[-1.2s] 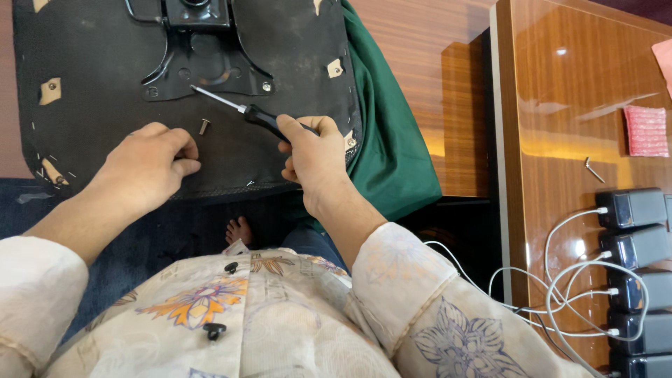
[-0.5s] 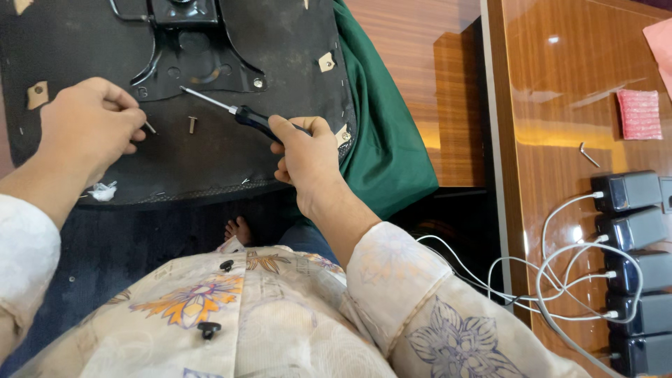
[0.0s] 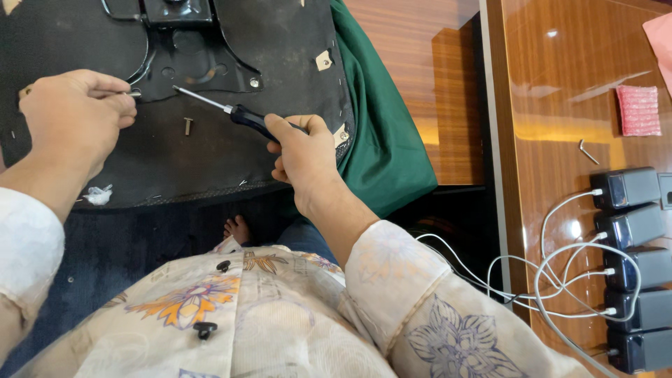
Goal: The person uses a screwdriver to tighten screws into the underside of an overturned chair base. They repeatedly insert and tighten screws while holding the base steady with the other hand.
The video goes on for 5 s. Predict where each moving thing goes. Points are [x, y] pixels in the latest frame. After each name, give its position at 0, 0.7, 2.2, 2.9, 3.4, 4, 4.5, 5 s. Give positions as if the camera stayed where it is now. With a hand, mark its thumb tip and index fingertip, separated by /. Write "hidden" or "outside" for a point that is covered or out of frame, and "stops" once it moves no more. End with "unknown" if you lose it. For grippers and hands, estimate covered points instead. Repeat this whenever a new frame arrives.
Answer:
black-handled screwdriver: [240, 114] [239, 113] [124, 102] hidden hidden hidden hidden hidden
silver screw: [133, 94] hidden [106, 113] [142, 107] hidden hidden hidden hidden
left hand: [128, 96]/[127, 87] [129, 95]/[129, 82] [103, 139]/[100, 112] [142, 142]/[143, 104] [142, 126]/[139, 113] [143, 131]/[146, 118] [161, 140]/[158, 108] [175, 148]/[171, 109]
right hand: [268, 118]/[279, 128] [268, 117]/[279, 126] [140, 110]/[120, 72] [88, 75]/[45, 41] [88, 101]/[2, 43] [89, 112]/outside [83, 107]/outside [82, 84]/[28, 25]

